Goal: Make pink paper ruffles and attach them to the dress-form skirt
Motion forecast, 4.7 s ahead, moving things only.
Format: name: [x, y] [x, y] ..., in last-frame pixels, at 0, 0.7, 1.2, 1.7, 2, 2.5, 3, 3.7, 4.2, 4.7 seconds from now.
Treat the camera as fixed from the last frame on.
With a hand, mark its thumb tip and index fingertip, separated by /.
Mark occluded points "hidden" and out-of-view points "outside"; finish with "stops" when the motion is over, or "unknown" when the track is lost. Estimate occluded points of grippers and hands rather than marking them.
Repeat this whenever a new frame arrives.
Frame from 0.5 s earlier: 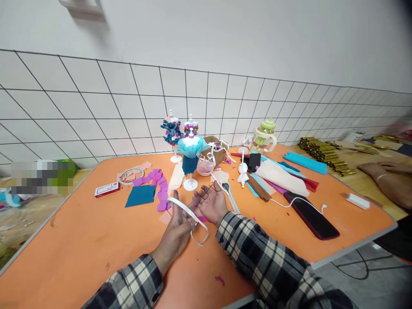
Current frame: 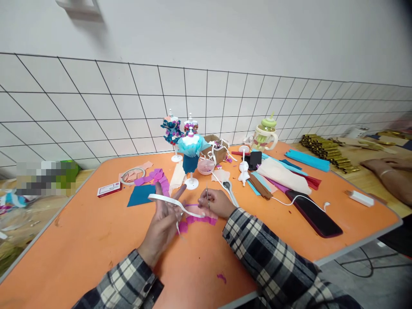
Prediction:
white tape strip: [175, 203] [140, 202] [166, 214] [166, 210] [167, 216] [168, 216] [166, 215] [157, 209] [160, 212] [160, 213]
small metal scissors: [208, 199] [201, 206] [195, 213] [191, 215] [193, 216] [190, 222] [191, 222] [187, 246] [185, 253] [187, 254]
left hand: [186, 211]/[160, 181] [147, 214]/[128, 179] [175, 225]/[151, 190] [174, 222]/[158, 188] [174, 220]/[157, 190] [177, 222]/[159, 192] [174, 225]/[156, 191] [170, 224]/[150, 187] [175, 231]/[150, 188] [177, 233]/[151, 189]
right hand: [197, 199]/[203, 199] [182, 226]/[182, 218] [178, 223]/[179, 219] [176, 228]/[180, 226] [176, 227]/[181, 225] [177, 230]/[178, 228] [177, 229]/[179, 227] [172, 271]/[184, 270] [169, 283]/[188, 275] [171, 281]/[191, 273]

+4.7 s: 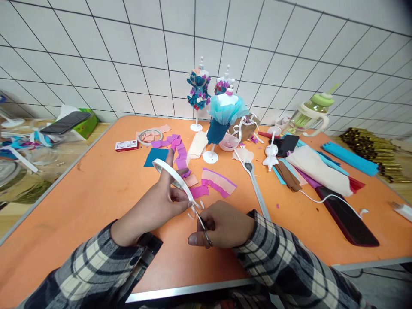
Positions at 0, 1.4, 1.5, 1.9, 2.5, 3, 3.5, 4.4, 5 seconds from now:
right hand: [186, 246]/[205, 243] [185, 245]/[208, 240] [187, 244]/[208, 240] [183, 240]/[205, 233] [186, 235]/[203, 230] [187, 236]/[202, 231] [182, 247]/[198, 241] [193, 255]/[195, 236] [190, 250]/[202, 241]

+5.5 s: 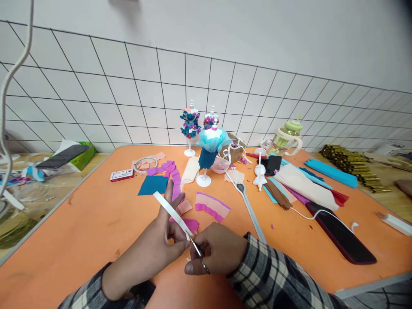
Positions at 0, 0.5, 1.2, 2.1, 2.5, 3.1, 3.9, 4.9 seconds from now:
left hand: [191, 239]/[167, 185] [188, 237]/[163, 184] [190, 237]/[165, 186] [191, 239]/[166, 184] [192, 244]/[169, 185] [191, 228]/[166, 181] [191, 219]/[172, 182] [188, 220]/[169, 181]
right hand: [183, 279]/[198, 265] [186, 278]/[197, 263] [185, 280]/[193, 264] [184, 273]/[197, 262] [182, 289]/[195, 269] [179, 271]/[194, 259] [177, 267]/[196, 257] [176, 268]/[196, 256]

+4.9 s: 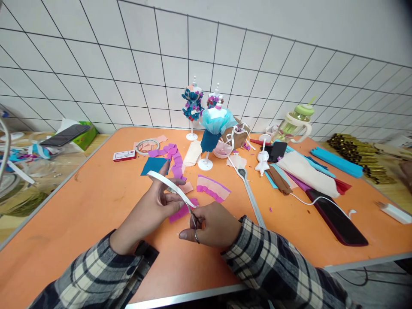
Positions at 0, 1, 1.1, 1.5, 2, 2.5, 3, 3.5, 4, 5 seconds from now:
small metal scissors: [196, 222] [198, 222] [198, 221] [197, 224] [196, 227] [196, 225] [198, 218] [197, 217] [201, 225] [205, 225]
left hand: [188, 198]/[169, 161] [189, 206]/[171, 165] [188, 206]/[171, 165] [188, 208]/[171, 167] [188, 211]/[173, 166] [188, 208]/[173, 165] [190, 202]/[173, 161] [188, 201]/[176, 163] [186, 200]/[171, 158] [189, 197]/[172, 161]
right hand: [177, 240]/[195, 231] [184, 243]/[199, 236] [184, 242]/[198, 236] [181, 247]/[195, 238] [181, 252]/[193, 238] [182, 246]/[194, 225] [187, 239]/[197, 226] [189, 232]/[199, 219] [186, 250]/[201, 240] [191, 250]/[198, 238]

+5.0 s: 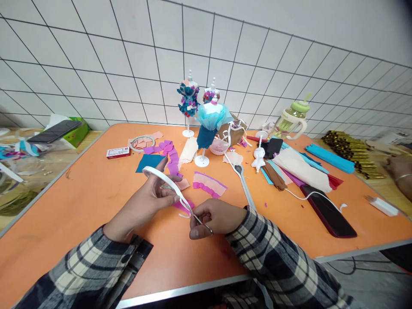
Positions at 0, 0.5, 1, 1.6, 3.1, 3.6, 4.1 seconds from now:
small metal scissors: [200, 221] [196, 218] [197, 217] [195, 219] [195, 220] [197, 223] [209, 213]
left hand: [184, 193]/[167, 158] [188, 200]/[171, 161] [187, 202]/[171, 163] [189, 205]/[170, 162] [188, 207]/[169, 162] [176, 201]/[177, 167] [180, 208]/[177, 163]
right hand: [186, 246]/[193, 235] [180, 242]/[195, 230] [182, 238]/[196, 229] [182, 240]/[193, 230] [183, 240]/[194, 231] [186, 243]/[190, 229] [202, 236]/[205, 226]

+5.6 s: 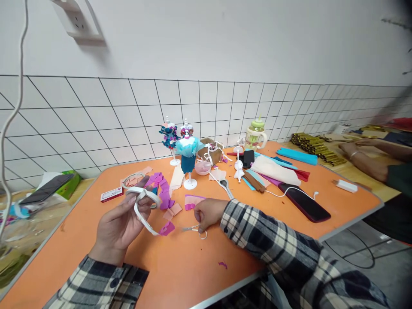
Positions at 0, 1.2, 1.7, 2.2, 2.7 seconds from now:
white tape strip: [142, 199] [149, 203] [154, 204] [154, 209] [162, 212]
small metal scissors: [195, 229] [186, 222] stops
left hand: [138, 203]/[143, 176] [165, 205]/[156, 190] [163, 212]/[160, 192] [165, 209]/[163, 201] [179, 219]/[173, 215]
right hand: [195, 243]/[192, 221] [171, 221]/[168, 209] [175, 223]/[174, 223] [178, 208]/[173, 205] [175, 222]/[176, 221]

